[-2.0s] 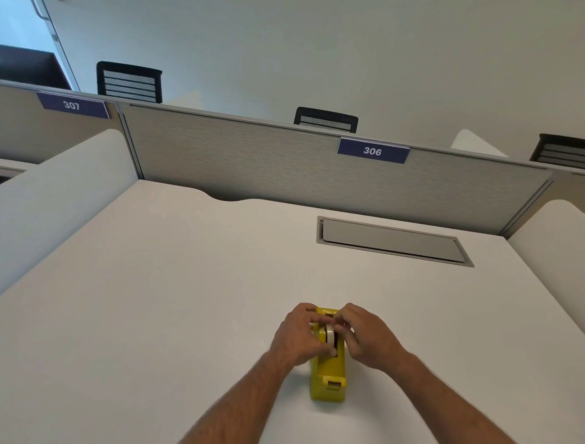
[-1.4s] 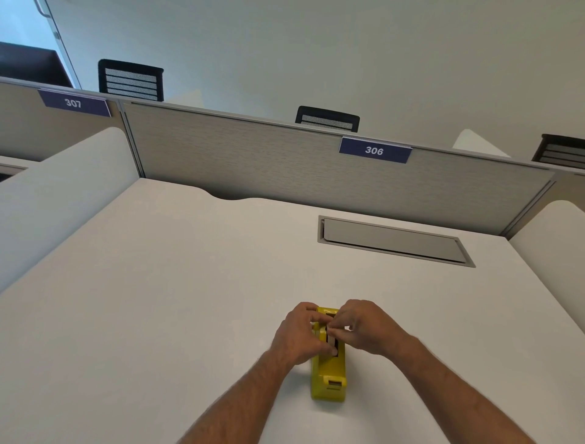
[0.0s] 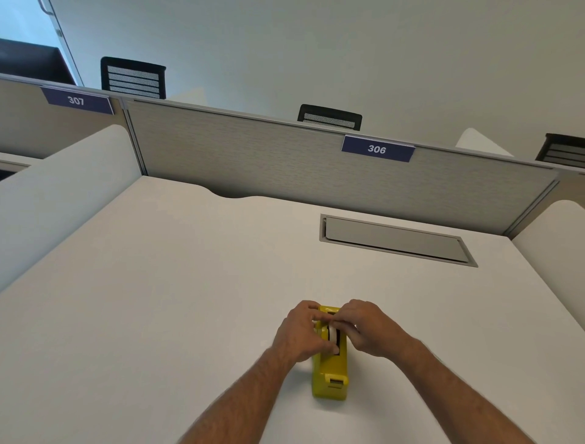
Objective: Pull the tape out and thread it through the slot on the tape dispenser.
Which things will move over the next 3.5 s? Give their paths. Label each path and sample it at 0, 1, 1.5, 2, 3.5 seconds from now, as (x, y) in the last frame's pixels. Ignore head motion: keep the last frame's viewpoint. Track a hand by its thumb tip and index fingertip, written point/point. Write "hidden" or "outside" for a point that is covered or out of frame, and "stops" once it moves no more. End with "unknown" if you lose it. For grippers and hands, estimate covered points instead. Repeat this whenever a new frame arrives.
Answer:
left hand: (341, 354)/(333, 318) (341, 354)/(336, 316) (331, 363)/(326, 303) stops
right hand: (334, 323)/(327, 323) (333, 324)/(335, 326) (330, 341)/(332, 340) (332, 355)/(333, 353) (330, 413)/(334, 393)

